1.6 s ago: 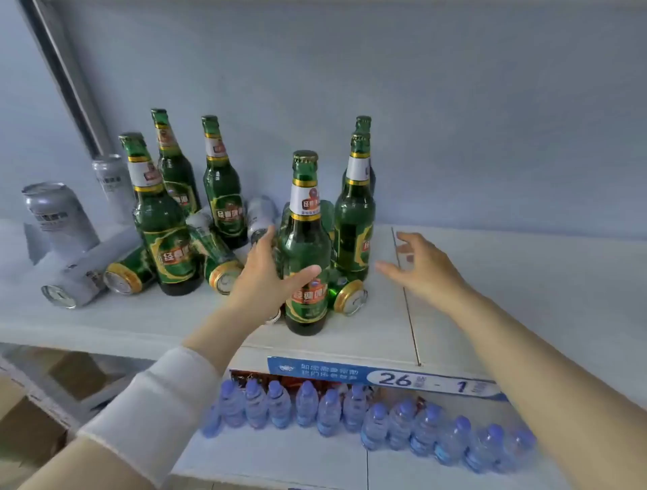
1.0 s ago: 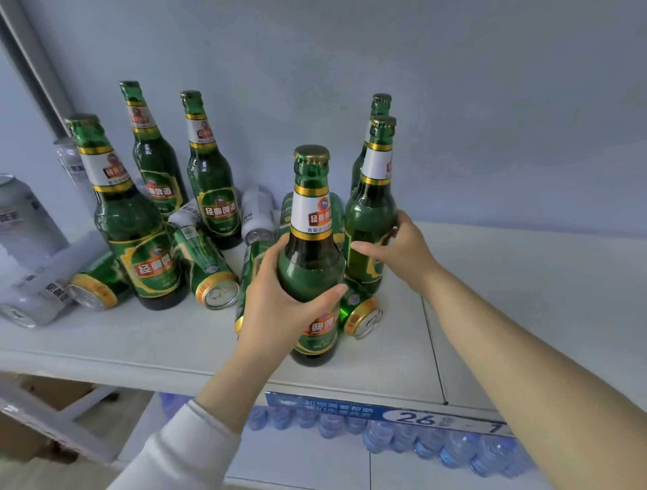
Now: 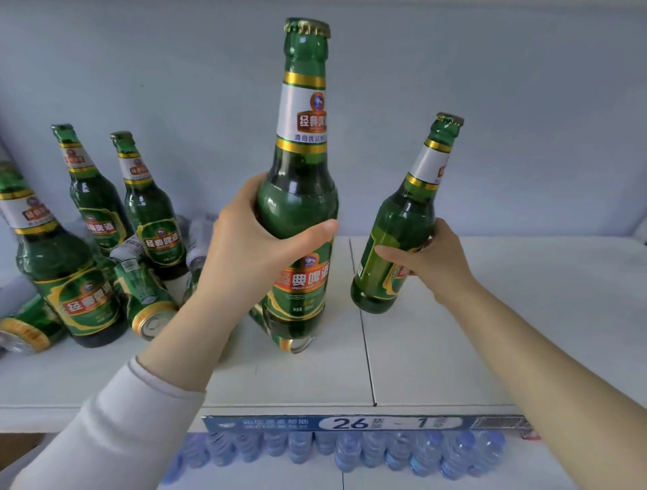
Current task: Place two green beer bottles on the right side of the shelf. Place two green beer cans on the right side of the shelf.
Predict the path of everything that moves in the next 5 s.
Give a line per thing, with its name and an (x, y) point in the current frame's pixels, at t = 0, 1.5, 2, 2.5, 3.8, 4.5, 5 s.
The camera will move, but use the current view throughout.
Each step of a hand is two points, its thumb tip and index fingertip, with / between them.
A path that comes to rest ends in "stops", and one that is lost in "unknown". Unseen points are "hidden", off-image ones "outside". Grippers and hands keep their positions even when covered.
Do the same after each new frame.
green beer bottle: (299, 187) outside (636, 208) (629, 206) (629, 213) stops
green beer bottle: (404, 220) outside outside outside stops
left hand: (335, 223)/(298, 176) outside outside/(643, 191) outside/(638, 185) outside/(607, 193) (611, 329)/(571, 298) (339, 380)/(313, 342)
right hand: (374, 248)/(405, 220) outside outside outside outside outside (375, 361)/(376, 318)

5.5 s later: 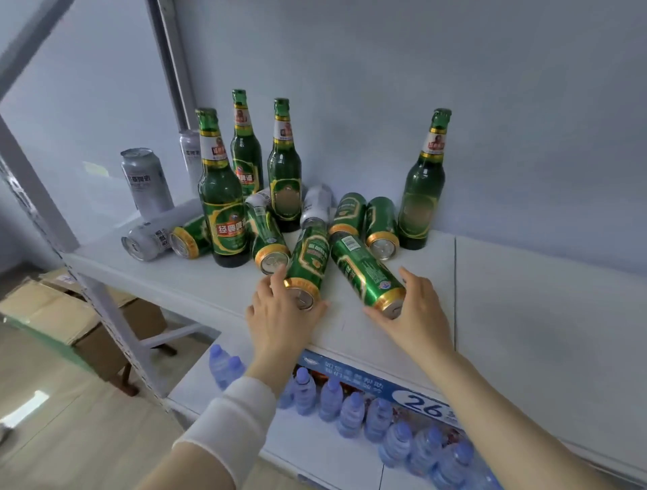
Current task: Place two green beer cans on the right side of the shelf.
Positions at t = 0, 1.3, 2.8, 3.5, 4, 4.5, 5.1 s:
green beer can: (308, 265) (316, 245) outside outside outside outside outside
green beer can: (366, 271) (388, 252) outside outside outside outside outside
left hand: (325, 296)/(280, 262) (337, 273)/(298, 217) outside outside outside outside outside
right hand: (366, 308)/(401, 265) (368, 243)/(418, 210) outside outside outside outside outside

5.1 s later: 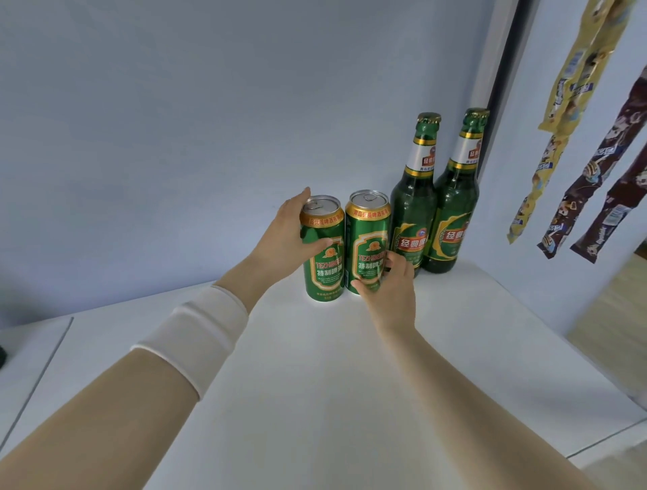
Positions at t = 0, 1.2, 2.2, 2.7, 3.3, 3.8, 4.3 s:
green beer can: (323, 249) (320, 231) stops
right hand: (355, 282)/(386, 257) outside outside outside outside outside unknown

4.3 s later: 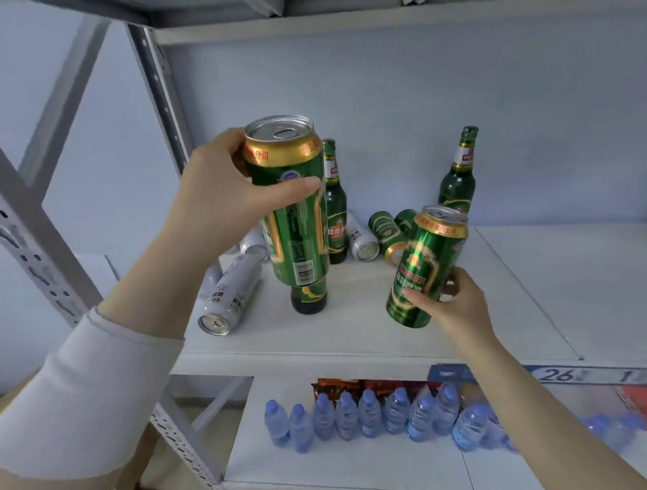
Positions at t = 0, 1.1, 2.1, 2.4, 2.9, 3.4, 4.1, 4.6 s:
green beer can: (290, 202) outside outside outside outside outside stops
green beer can: (426, 267) outside outside outside outside outside outside outside
left hand: (314, 176)/(285, 141) outside outside outside outside outside outside outside
right hand: (403, 290)/(427, 266) outside outside outside outside outside outside outside

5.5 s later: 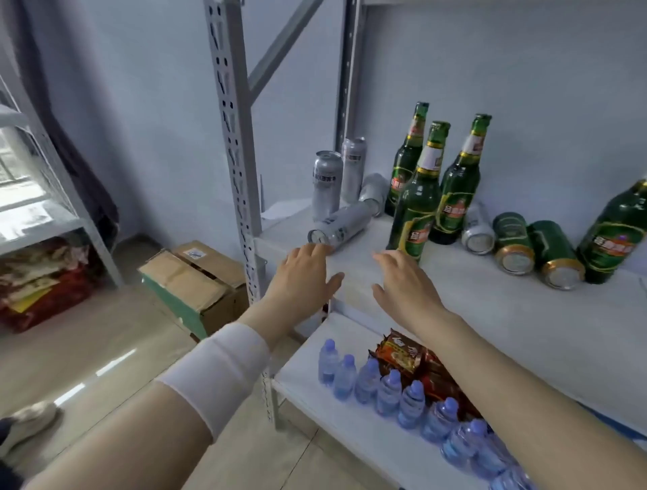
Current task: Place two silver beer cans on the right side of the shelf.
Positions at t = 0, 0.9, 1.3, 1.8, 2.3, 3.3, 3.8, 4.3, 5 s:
silver beer can: (327, 186) (327, 188) (328, 189) (328, 190) (330, 157) outside outside outside outside
silver beer can: (342, 225) (335, 217) (345, 202) (347, 206) (364, 244) outside outside outside outside
left hand: (341, 270)/(329, 243) (332, 177)/(323, 156) (333, 185)/(329, 164) (333, 189)/(325, 174) (338, 155)/(332, 140) outside outside outside outside
right hand: (375, 278)/(375, 249) (336, 244)/(327, 208) (338, 206)/(364, 190) (328, 221)/(360, 209) (338, 270)/(372, 261) outside outside outside outside

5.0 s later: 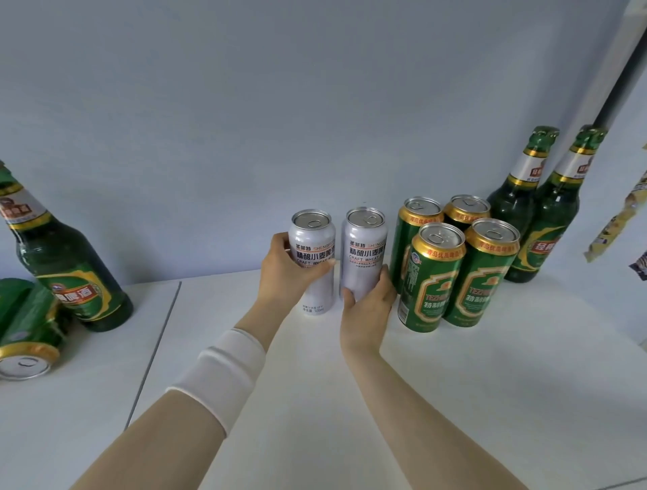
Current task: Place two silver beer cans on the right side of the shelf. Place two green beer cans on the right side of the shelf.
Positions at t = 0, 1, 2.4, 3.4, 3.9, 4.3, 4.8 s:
silver beer can: (312, 262) (328, 254) (312, 276) stops
silver beer can: (363, 255) (372, 249) (360, 283) stops
green beer can: (10, 301) (10, 301) (10, 301) outside outside outside outside
green beer can: (32, 333) (32, 333) (32, 333) (27, 325) (10, 361) outside outside
left hand: (331, 260)/(300, 236) (336, 270)/(314, 234) outside outside outside outside outside
right hand: (345, 288)/(384, 266) (356, 285)/(391, 274) outside outside/(26, 324) outside outside outside

